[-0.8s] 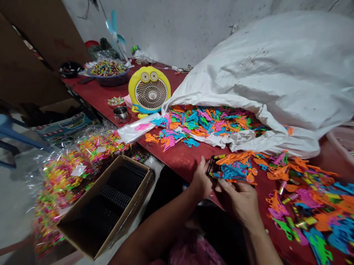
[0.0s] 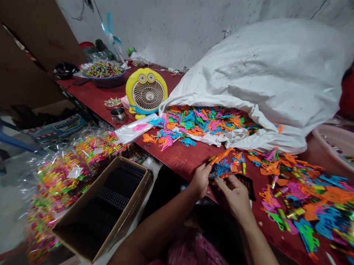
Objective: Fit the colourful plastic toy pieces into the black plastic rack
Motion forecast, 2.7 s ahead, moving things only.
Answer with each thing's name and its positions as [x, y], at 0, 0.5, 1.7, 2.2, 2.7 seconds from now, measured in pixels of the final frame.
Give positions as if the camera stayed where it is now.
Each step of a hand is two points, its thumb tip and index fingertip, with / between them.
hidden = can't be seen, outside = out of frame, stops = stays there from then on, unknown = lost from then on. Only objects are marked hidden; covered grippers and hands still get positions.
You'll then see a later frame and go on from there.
black plastic rack: [234, 181] [233, 174] [241, 178] [242, 179] [244, 180]
bunch of colourful plastic toy pieces: [223, 164] [223, 167] [199, 159] [199, 159] [210, 162]
left hand: [215, 163]/[217, 162] [216, 165]/[216, 163] [212, 160]/[211, 170] [212, 160]/[212, 168] [221, 171]/[220, 170]
right hand: [215, 178]/[216, 176] [217, 179]/[226, 169] [205, 184]/[204, 171] [206, 185]/[205, 171] [214, 181]/[223, 165]

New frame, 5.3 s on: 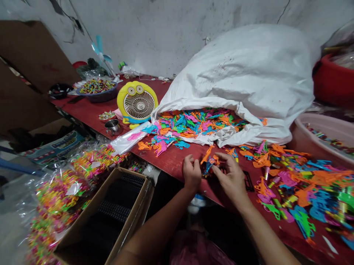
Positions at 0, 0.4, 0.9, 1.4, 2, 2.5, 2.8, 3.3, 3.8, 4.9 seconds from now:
left hand: [197, 159]/[193, 154] [207, 164]/[213, 151] [209, 164]/[212, 160] [204, 163]/[213, 158] [211, 166]/[211, 161] [211, 160]/[211, 161] [210, 160]/[207, 162] [208, 158]/[209, 158] [208, 154]/[212, 155] [213, 158]/[213, 159]
right hand: [214, 164]/[215, 154] [211, 168]/[214, 159] [210, 174]/[207, 170] [212, 172]/[209, 172] [210, 172]/[209, 171] [210, 173]/[208, 171] [210, 172]/[208, 170] [211, 172]/[209, 171] [214, 172]/[211, 175] [209, 172]/[207, 175]

